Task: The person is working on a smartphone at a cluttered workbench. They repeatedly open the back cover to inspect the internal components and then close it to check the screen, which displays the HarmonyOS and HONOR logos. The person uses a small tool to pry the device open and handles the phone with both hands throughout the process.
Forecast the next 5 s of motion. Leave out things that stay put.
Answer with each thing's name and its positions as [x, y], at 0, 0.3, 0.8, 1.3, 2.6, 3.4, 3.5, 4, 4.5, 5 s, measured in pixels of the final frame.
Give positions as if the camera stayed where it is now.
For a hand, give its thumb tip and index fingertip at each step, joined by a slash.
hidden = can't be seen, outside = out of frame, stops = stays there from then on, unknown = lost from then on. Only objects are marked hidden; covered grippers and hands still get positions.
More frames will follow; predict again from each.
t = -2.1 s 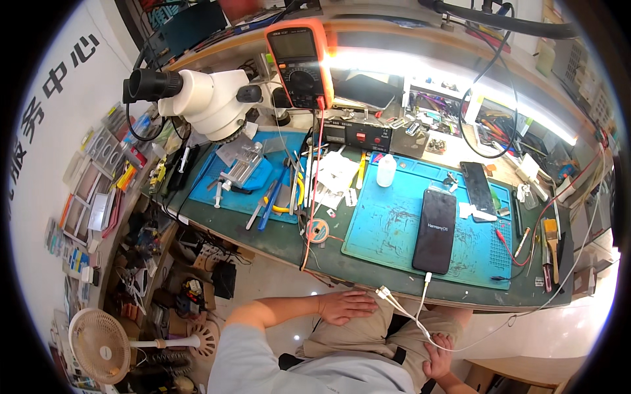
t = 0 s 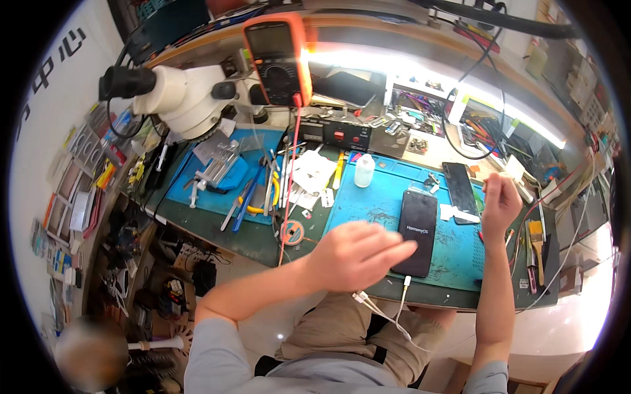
tiny pale scrap: hidden hidden hidden hidden hidden [361, 145] [369, 150] [395, 171] [456, 278] hidden
left hand: [386, 252]/[409, 245] [412, 227]/[414, 222] [410, 256]/[379, 252] [414, 273]/[407, 258] [342, 159]/[340, 157] [359, 150]/[358, 142] [369, 154]/[368, 146] [385, 165]/[392, 163] [407, 255]/[420, 235] [305, 231]/[309, 214]
right hand: [491, 174]/[486, 183] [473, 186]/[474, 196] [463, 190]/[467, 202] [464, 189]/[468, 200] [463, 188]/[467, 199] [463, 188]/[467, 201] [460, 188]/[464, 198] [424, 198]/[429, 184] [466, 286]/[472, 284] [460, 315]/[458, 314]

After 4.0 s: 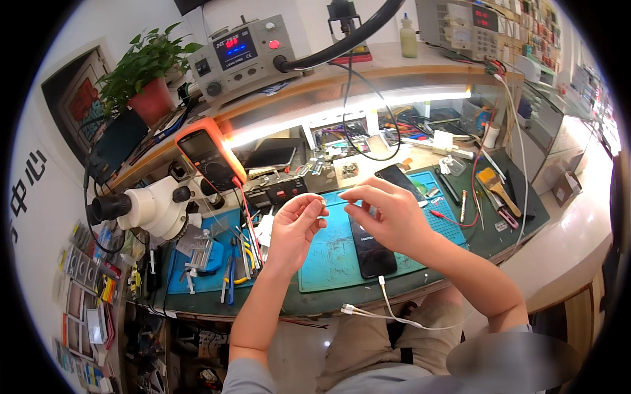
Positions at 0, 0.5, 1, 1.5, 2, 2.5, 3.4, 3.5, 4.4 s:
black smartphone with boot logo screen: [372, 244] [372, 244] [372, 244] [372, 244] [372, 244] [372, 244] [371, 238] [369, 237] [353, 225]
tiny pale scrap: [324, 203] [413, 258] hidden hidden hidden hidden hidden hidden hidden
left hand: [314, 202]/[320, 198] [364, 260]/[369, 240] [284, 278]/[281, 263] [292, 289]/[295, 273] [295, 276]/[298, 264] [308, 198]/[307, 184] [352, 242]/[341, 218] [351, 240]/[338, 215] [324, 220]/[368, 222]
right hand: [350, 212]/[349, 201] [427, 260]/[430, 255] [473, 284]/[471, 285] [460, 279]/[458, 280] [526, 288]/[526, 282] [432, 195]/[425, 196] [380, 208]/[385, 205] [379, 207]/[381, 206] [369, 204]/[358, 208]

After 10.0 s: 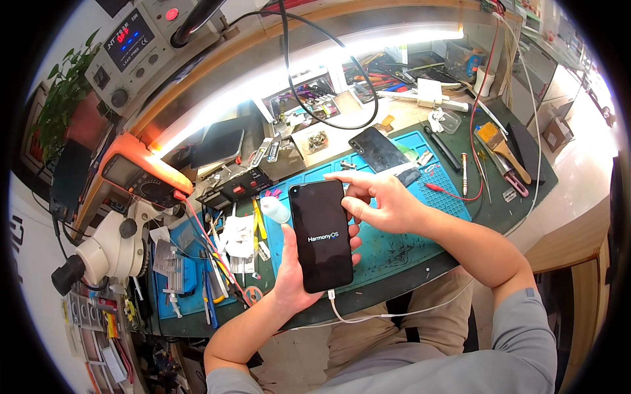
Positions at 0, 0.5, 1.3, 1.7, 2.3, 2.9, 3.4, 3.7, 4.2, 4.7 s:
right hand: [347, 204]/[328, 179] [347, 205]/[328, 179] [349, 191]/[330, 186] [348, 193]/[332, 185] [347, 194]/[330, 182] [347, 196]/[331, 183] [343, 196]/[327, 184] stops

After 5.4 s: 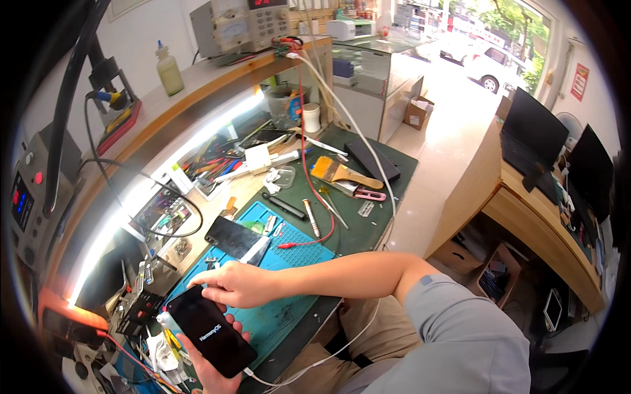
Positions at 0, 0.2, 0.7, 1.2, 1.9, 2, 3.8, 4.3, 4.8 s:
left hand: [176, 331]/[212, 309] [176, 331]/[210, 308] [178, 331]/[211, 308] [177, 333]/[225, 308] unknown
right hand: [207, 294]/[191, 287] [206, 295]/[192, 287] [207, 294]/[193, 287] [212, 291]/[195, 284] [213, 291]/[197, 284] [213, 291]/[197, 284] [210, 283]/[208, 299] [209, 283]/[206, 300] [206, 280]/[196, 286]

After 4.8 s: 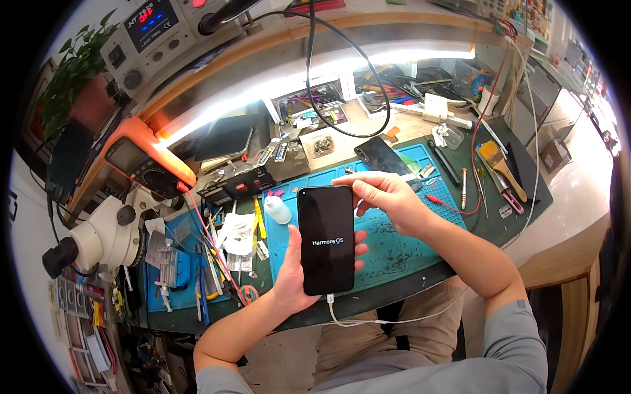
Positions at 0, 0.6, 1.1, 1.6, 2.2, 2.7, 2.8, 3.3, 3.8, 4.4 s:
black smartphone with boot logo screen: [326, 240] [328, 241] [328, 242] [326, 241] [325, 242] [323, 243] [324, 244] [326, 247] [331, 251] [335, 256]
left hand: [286, 224]/[347, 220] [289, 223]/[347, 218] [290, 223]/[348, 218] [288, 223]/[345, 220] [286, 222]/[344, 219] [285, 223]/[341, 224] [284, 227]/[342, 228] [280, 234]/[341, 239] [290, 235]/[347, 243] [299, 237]/[355, 242]
right hand: [353, 187]/[334, 188] [354, 194]/[339, 186] [353, 197]/[339, 187] [352, 197]/[338, 189] [351, 198]/[337, 189] [349, 199]/[338, 193] [351, 201]/[341, 197] [353, 213]/[344, 204] [363, 215]/[353, 211] [363, 212]/[354, 212]

